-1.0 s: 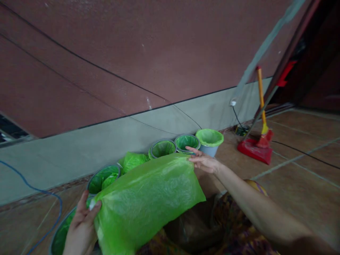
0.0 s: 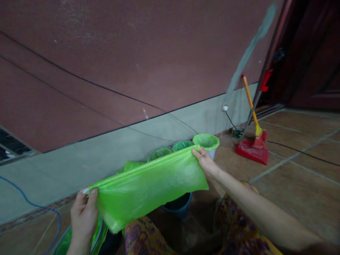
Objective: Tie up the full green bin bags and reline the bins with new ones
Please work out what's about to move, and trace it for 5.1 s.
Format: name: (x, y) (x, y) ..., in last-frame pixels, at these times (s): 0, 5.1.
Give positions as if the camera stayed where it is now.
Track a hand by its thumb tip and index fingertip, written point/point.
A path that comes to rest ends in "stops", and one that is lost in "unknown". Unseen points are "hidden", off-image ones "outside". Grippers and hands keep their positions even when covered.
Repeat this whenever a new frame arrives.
green plastic bin bag: (149, 188) (175, 191)
left hand: (98, 188)/(100, 188) (156, 178)/(158, 178)
right hand: (192, 150)/(189, 152) (183, 174)/(182, 170)

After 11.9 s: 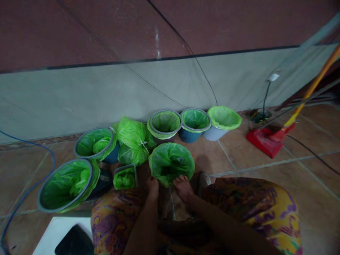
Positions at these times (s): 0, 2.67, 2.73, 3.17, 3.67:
green plastic bin bag: (172, 163) (182, 162) (182, 162) (181, 161) (180, 160)
blue plastic bin: (172, 168) (181, 166) stops
left hand: (156, 177)/(158, 178) (172, 165)/(170, 162) unknown
right hand: (175, 185)/(174, 186) (162, 163)/(163, 166) (161, 164)/(162, 166) unknown

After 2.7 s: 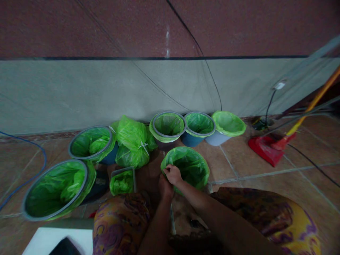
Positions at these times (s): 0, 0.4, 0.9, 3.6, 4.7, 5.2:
green plastic bin bag: (185, 168) (185, 167) (184, 166) (173, 174) (171, 172) (178, 171)
blue plastic bin: (185, 172) (184, 171) (183, 170) (171, 178) (169, 177) (176, 175)

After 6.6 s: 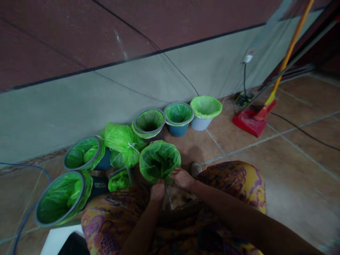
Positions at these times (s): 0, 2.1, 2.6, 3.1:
right hand: (173, 181)/(172, 182) (179, 174)/(176, 174) (174, 168)/(173, 169) unknown

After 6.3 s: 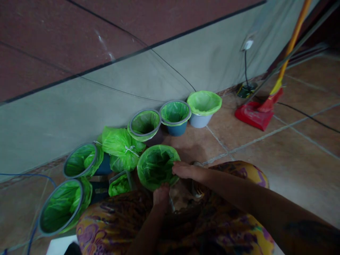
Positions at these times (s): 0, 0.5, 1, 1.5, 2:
left hand: (164, 189)/(167, 188) (165, 192)/(166, 186) (166, 151)/(169, 155) (167, 151)/(169, 151) (165, 146)/(167, 150)

